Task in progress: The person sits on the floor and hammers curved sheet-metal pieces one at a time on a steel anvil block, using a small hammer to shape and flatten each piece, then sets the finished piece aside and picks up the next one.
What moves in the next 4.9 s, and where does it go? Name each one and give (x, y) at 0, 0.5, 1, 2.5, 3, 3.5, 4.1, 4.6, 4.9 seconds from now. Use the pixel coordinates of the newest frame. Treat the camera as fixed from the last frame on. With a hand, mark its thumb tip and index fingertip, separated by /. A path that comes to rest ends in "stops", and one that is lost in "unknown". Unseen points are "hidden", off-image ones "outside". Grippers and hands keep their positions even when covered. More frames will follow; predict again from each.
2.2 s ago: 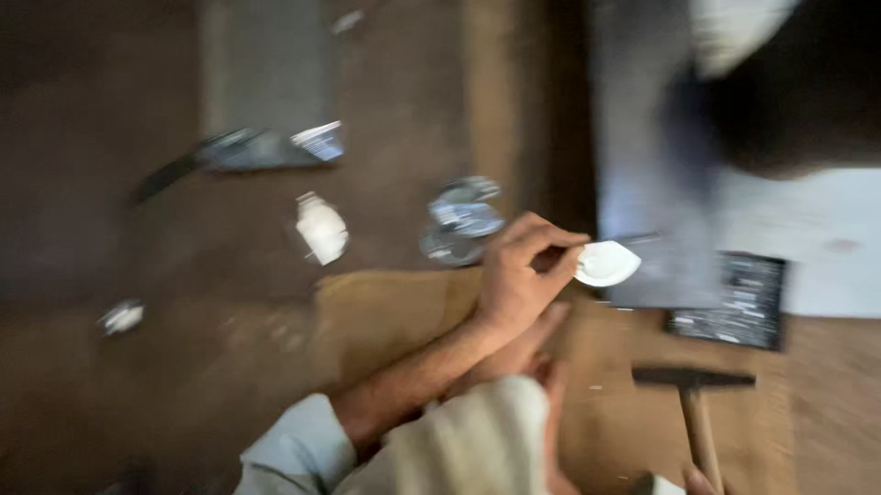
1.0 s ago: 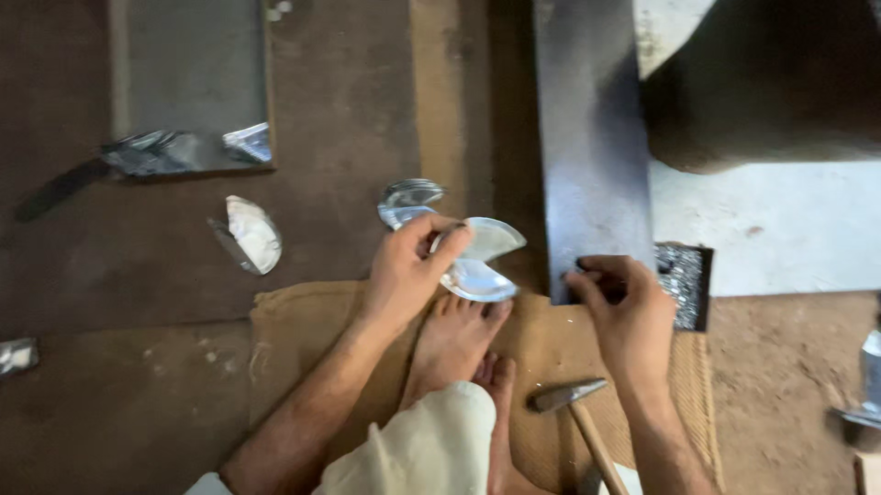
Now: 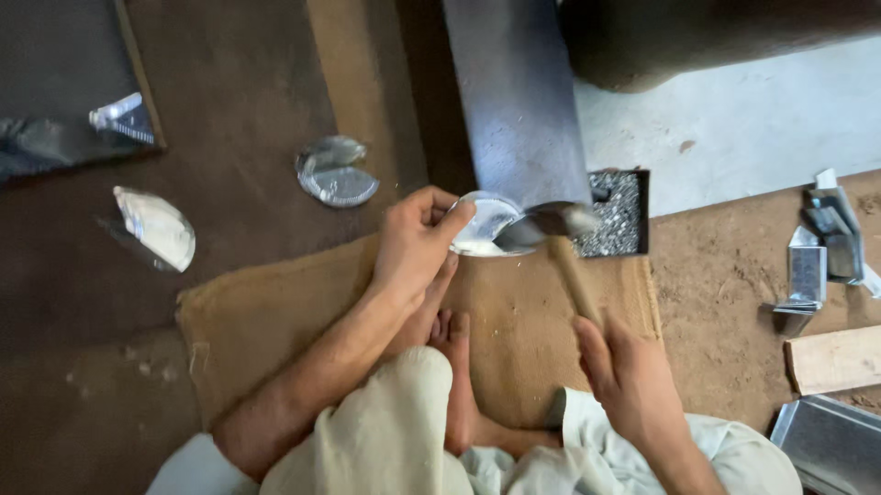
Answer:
small wooden-handled hammer: (564, 261) (632, 288) (585, 285) (564, 345) (547, 259) (615, 282) (737, 361) (540, 357) (540, 357)
curved folded sheet-metal piece: (486, 226) (489, 226) (485, 232) (507, 185) (510, 191) (513, 195) (513, 188) (527, 201) (498, 177)
left hand: (469, 206)/(465, 213) (472, 208)/(466, 216) (478, 206)/(465, 212) (480, 203)/(475, 199) (485, 204)/(475, 208) (487, 201)/(471, 206) (487, 200)/(474, 203) (512, 203)/(495, 165) (458, 182)/(454, 175)
right hand: (596, 337)/(597, 355) (619, 342)/(628, 353) (576, 342)/(585, 347) (571, 416)/(558, 404) (571, 343)/(573, 370) (592, 338)/(586, 362) (591, 343)/(587, 357) (591, 371)/(581, 372) (555, 332)/(553, 311)

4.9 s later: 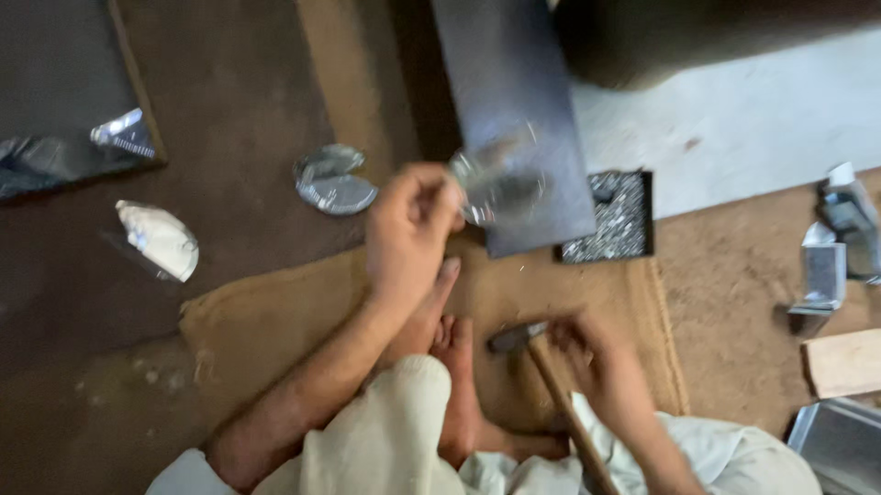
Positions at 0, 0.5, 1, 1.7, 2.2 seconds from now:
small wooden-handled hammer: (545, 368) (545, 368) (568, 350) (614, 284) (724, 272)
curved folded sheet-metal piece: (496, 182) (500, 127) (534, 187) stops
left hand: (453, 189)/(450, 181) (473, 160)/(462, 158) (504, 191)/(496, 186) (509, 196)/(503, 190) (507, 199)/(500, 196)
right hand: (560, 340)/(558, 318) (541, 251)/(550, 238) (579, 432)/(580, 431) (598, 336)/(612, 355) (640, 352)/(635, 360)

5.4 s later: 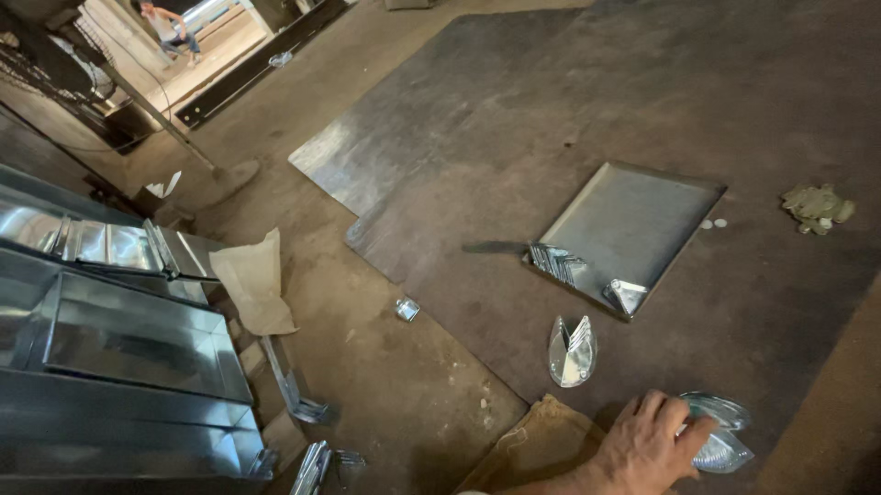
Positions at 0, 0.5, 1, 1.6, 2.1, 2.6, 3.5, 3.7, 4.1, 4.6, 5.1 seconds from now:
curved folded sheet-metal piece: (716, 432) outside outside outside outside outside outside outside outside outside outside
left hand: (701, 474)/(718, 419) (832, 486)/(837, 466) outside outside outside outside outside outside outside outside outside

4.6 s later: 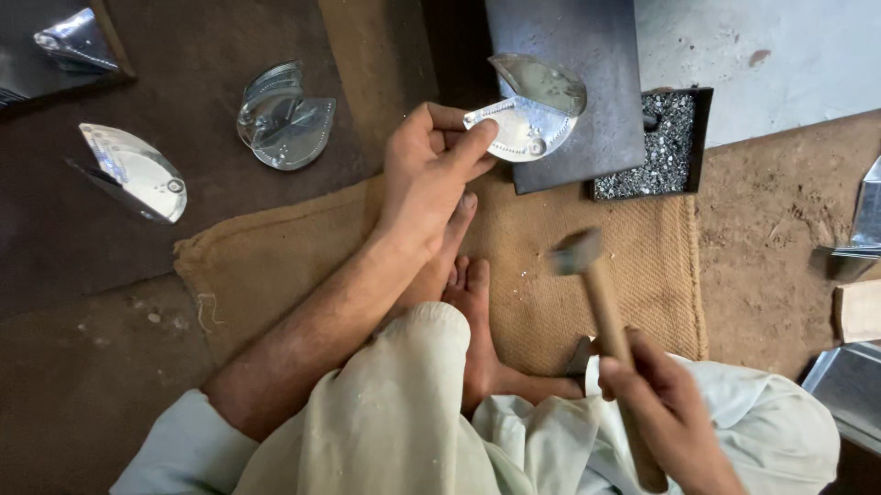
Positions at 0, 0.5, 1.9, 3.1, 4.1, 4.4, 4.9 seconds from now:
small wooden-handled hammer: (597, 296) (592, 196) (582, 296) (599, 300) (662, 201) (567, 292) (548, 319)
curved folded sheet-metal piece: (527, 113) (530, 119) (582, 101) (596, 100) (598, 110) (336, 103) (112, 163)
left hand: (489, 127)/(476, 124) (499, 126)/(479, 125) (548, 141)/(523, 108) (552, 111)/(542, 107) (554, 122)/(550, 116) (313, 174)/(300, 156) (173, 207)/(166, 193)
right hand: (609, 362)/(600, 355) (601, 290)/(618, 336) (594, 319)/(590, 308) (598, 372)/(599, 379) (626, 266)/(642, 284) (592, 302)/(598, 313) (561, 269)/(555, 255)

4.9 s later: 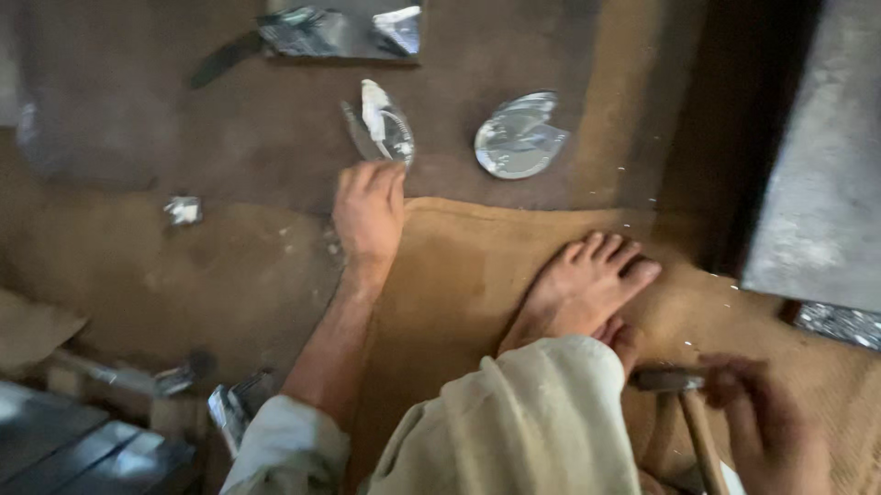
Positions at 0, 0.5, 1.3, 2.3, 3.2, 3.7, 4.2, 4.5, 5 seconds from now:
small wooden-handled hammer: (692, 417) (692, 417) (692, 417) (750, 433) outside (828, 328) (880, 379) outside outside
curved folded sheet-metal piece: hidden hidden (524, 136) (715, 265) (719, 269) (711, 265) (719, 264) (723, 251) (720, 235)
curved folded sheet-metal piece: (520, 136) (523, 136) (507, 190) (531, 195) stops
left hand: (403, 177)/(403, 165) (494, 127)/(485, 120) (513, 201)/(494, 151) (716, 229)/(707, 224) (731, 237)/(722, 236) (727, 233)/(717, 231) (742, 233)/(730, 224) (753, 226)/(744, 204) (754, 211)/(756, 188)
right hand: (721, 381)/(717, 363) (798, 255)/(814, 249) (804, 473)/(789, 469) outside outside/(846, 490) (842, 440)/outside (825, 442)/(799, 488) (848, 474)/(845, 484) (825, 432)/(808, 459)

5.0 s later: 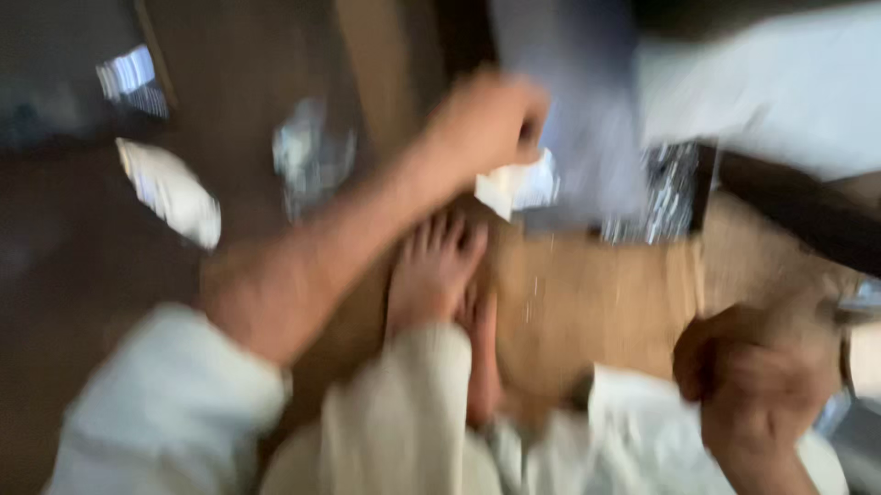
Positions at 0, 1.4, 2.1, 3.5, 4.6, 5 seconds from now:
small wooden-handled hammer: (805, 241) (566, 349) (606, 240) (585, 362) (638, 267) (635, 242)
curved folded sheet-metal piece: (518, 183) (545, 158) (549, 166) (465, 84) (591, 169) (596, 163)
left hand: (531, 155)/(525, 135) (509, 181)/(503, 180) (522, 181)/(505, 187) (441, 121)/(432, 91) (548, 172)/(557, 147) (550, 176)/(565, 150)
right hand: (641, 316)/(643, 341) (563, 411)/(580, 395) (618, 336)/(615, 353) (613, 251)/(613, 243) (652, 369)/(627, 374) (645, 332)/(641, 352)

